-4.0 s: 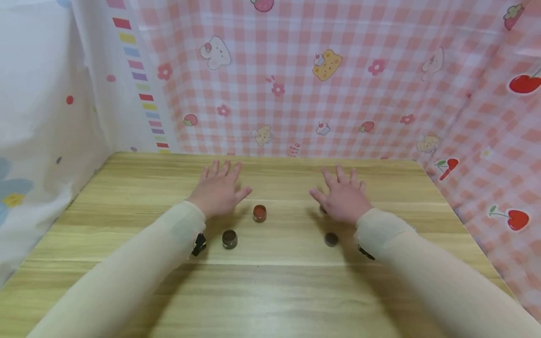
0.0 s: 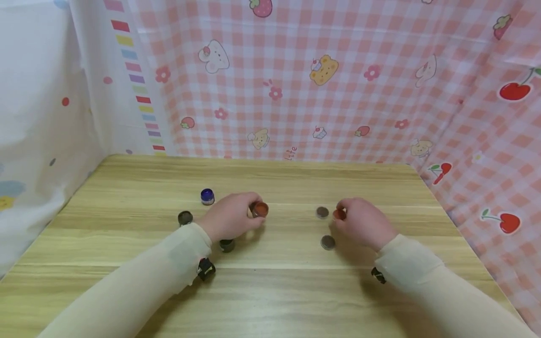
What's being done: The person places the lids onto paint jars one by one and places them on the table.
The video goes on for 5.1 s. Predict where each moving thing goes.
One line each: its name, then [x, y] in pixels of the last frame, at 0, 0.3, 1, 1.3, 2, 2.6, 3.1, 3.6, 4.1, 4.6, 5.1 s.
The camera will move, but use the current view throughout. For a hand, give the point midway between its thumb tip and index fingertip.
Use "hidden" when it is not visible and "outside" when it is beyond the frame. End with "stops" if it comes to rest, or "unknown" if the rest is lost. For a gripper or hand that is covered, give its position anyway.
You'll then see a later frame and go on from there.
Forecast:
orange paint jar: [260, 210] [263, 212] [269, 216] [270, 218] [272, 221] stops
orange jar lid: [340, 213] [323, 210] [290, 210] [281, 213] [278, 218] stops
left hand: [263, 213] [267, 215] [272, 220] [274, 222] stops
right hand: [331, 216] [316, 212] [284, 211] [278, 213] [274, 217] [275, 218] [275, 220] stops

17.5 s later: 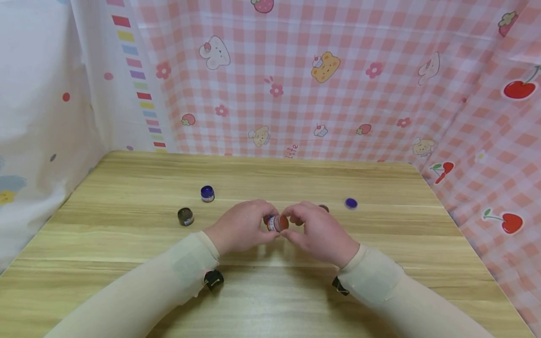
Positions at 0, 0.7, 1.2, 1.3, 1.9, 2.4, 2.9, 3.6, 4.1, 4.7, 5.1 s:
orange paint jar: [275, 223] [276, 224] [276, 223] [276, 223] [276, 223] [276, 223] [275, 222] [275, 222] [274, 220] [272, 216] [265, 203]
orange jar lid: [283, 223] [284, 223] [283, 222] [283, 222] [284, 222] [284, 222] [283, 220] [282, 221] [280, 219] [278, 215] [270, 202]
left hand: [278, 226] [278, 227] [278, 227] [278, 227] [278, 226] [278, 225] [277, 225] [278, 225] [277, 223] [274, 218] [268, 208]
right hand: [280, 224] [280, 225] [279, 225] [279, 225] [280, 225] [279, 225] [279, 223] [279, 222] [281, 220] [284, 219] [293, 216]

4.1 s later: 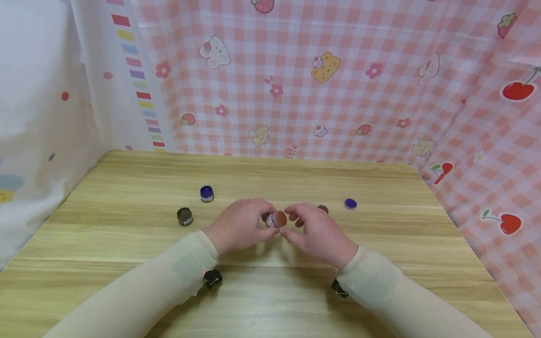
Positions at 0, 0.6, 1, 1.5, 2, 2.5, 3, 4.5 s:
orange paint jar: [274, 220] [272, 216] [265, 204] [254, 197] [252, 203] [250, 206] stops
orange jar lid: [280, 219] [278, 215] [270, 202] [256, 194] [252, 200] stops
left hand: [276, 223] [273, 218] [267, 208] [258, 201] [252, 208] [251, 210] [239, 184] [212, 195]
right hand: [281, 220] [284, 219] [293, 216] [317, 207] [347, 198] [352, 200] [354, 199] [348, 200]

